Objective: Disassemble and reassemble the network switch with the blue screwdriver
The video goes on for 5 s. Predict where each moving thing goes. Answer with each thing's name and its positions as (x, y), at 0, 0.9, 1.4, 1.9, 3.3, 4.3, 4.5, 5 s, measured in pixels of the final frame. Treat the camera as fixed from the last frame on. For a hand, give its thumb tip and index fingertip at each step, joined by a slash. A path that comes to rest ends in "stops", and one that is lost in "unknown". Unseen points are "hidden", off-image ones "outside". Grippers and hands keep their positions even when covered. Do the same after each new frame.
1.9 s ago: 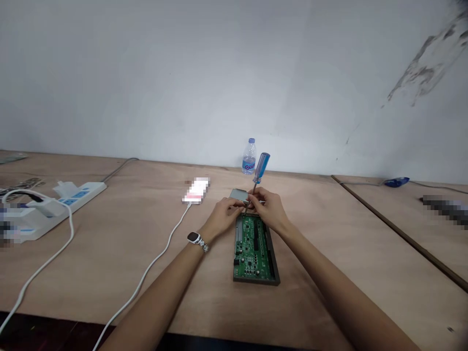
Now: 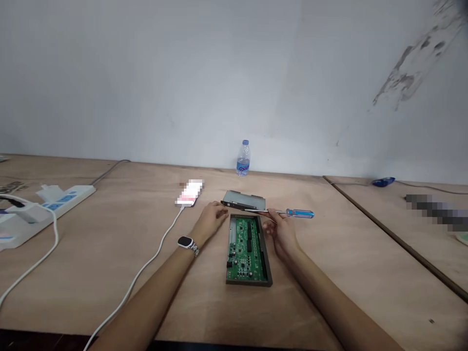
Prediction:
blue-handled screwdriver: (285, 213) (299, 197) (252, 176) (257, 181) stops
left hand: (228, 213)/(230, 213) (252, 214)/(256, 216) (250, 209)/(253, 207) (249, 209)/(251, 208) (249, 211)/(251, 211) (249, 211)/(251, 211) (248, 209)/(254, 208) (250, 208)/(250, 210)
right hand: (268, 208)/(269, 211) (277, 202)/(281, 205) (244, 192)/(247, 193) (247, 196)/(248, 194) (249, 186)/(255, 193) (250, 186)/(252, 189) (250, 187)/(249, 189) (247, 194)/(248, 197)

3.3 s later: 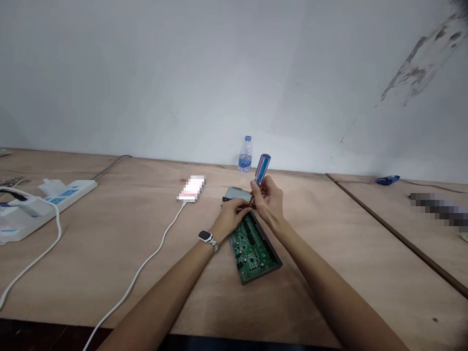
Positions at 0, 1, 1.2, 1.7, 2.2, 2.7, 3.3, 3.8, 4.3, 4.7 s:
right hand: (252, 183)/(257, 189) (252, 183)/(254, 185) (252, 183)/(252, 185) (249, 190)/(250, 194) (251, 190)/(250, 195) (249, 190)/(251, 195) (250, 193)/(250, 196) (249, 193)/(248, 196) (248, 190)/(251, 194) (247, 192)/(247, 190)

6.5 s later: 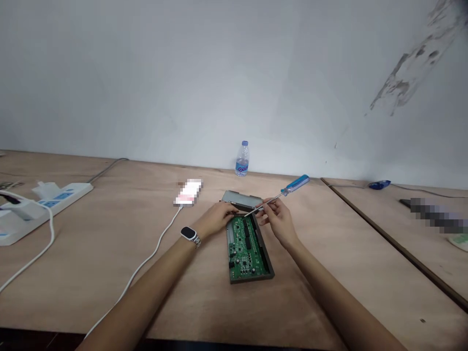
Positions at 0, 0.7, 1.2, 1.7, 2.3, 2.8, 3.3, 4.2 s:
blue-handled screwdriver: (284, 191) (281, 215) (282, 215) (281, 217) (284, 218) (286, 214) (272, 219) (257, 206)
left hand: (236, 215)/(242, 212) (237, 220)/(238, 219) (242, 221)/(243, 217) (239, 217)/(240, 216) (227, 209)/(228, 212) (226, 211)/(228, 213) (226, 208)/(230, 207) (236, 205)/(239, 202)
right hand: (263, 203)/(265, 202) (262, 215)/(265, 216) (264, 213)/(267, 218) (264, 213)/(266, 220) (267, 212)/(267, 215) (267, 213)/(270, 219) (269, 226)/(271, 233) (260, 214)/(265, 216)

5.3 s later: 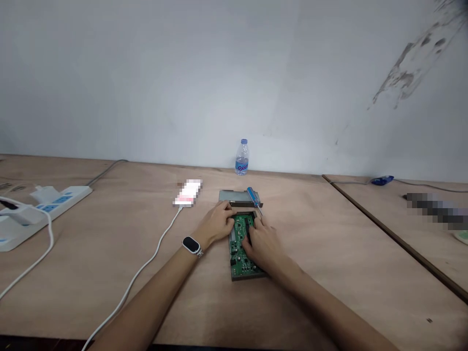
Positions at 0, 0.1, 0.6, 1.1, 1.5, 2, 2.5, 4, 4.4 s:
green circuit board: (244, 246) (244, 247) (241, 247) (241, 243) (247, 228) (250, 229) (242, 236) (247, 218) (244, 225)
gray metal switch base tray: (248, 251) (249, 252) (247, 255) (252, 265) stops
left hand: (230, 218)/(239, 217) (232, 217)/(239, 218) (239, 215)/(240, 220) (240, 214)/(236, 196) (248, 225)/(253, 207) (248, 235)/(247, 199) (246, 229)/(239, 194) (236, 219)/(228, 184) (234, 213)/(229, 186)
right hand: (246, 235)/(250, 237) (246, 235)/(250, 237) (244, 234)/(247, 237) (245, 231)/(248, 237) (250, 225)/(252, 232) (254, 233)/(247, 220) (249, 233)/(240, 221) (262, 217)/(258, 220) (263, 229)/(256, 217)

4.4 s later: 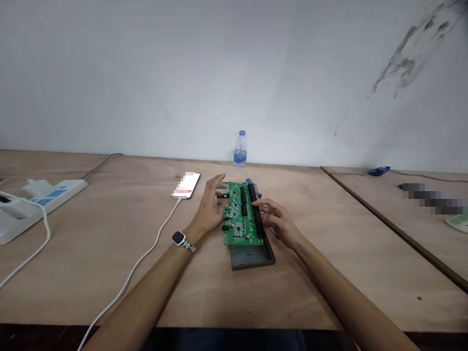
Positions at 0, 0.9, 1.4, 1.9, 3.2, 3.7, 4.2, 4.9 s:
green circuit board: (242, 214) (254, 220) (252, 210) (253, 211) (248, 210) (233, 216) (235, 218) (246, 197)
left hand: (232, 202)/(227, 175) (252, 210)/(242, 189) (234, 194)/(241, 195) (237, 196)/(245, 201) (228, 191)/(235, 195) (227, 188)/(244, 200) unknown
right hand: (261, 217)/(254, 206) (247, 220)/(245, 205) (255, 215)/(258, 210) (261, 207)/(265, 203) (257, 207)/(259, 206) (253, 213)/(247, 208) (245, 217)/(247, 221) (256, 207)/(260, 206)

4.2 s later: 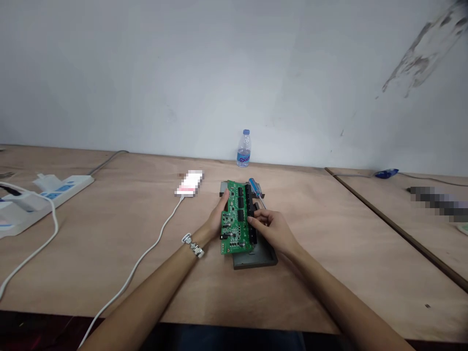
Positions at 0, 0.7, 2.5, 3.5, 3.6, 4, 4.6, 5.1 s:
green circuit board: (238, 217) (249, 197) (246, 217) (247, 217) (244, 217) (253, 216) (260, 220) (255, 215)
right hand: (247, 217)/(249, 221) (259, 207)/(263, 206) (258, 212)/(249, 213) (263, 213)/(253, 206) (261, 214)/(255, 207) (252, 216)/(258, 212) (255, 216)/(258, 206) (263, 208)/(270, 200)

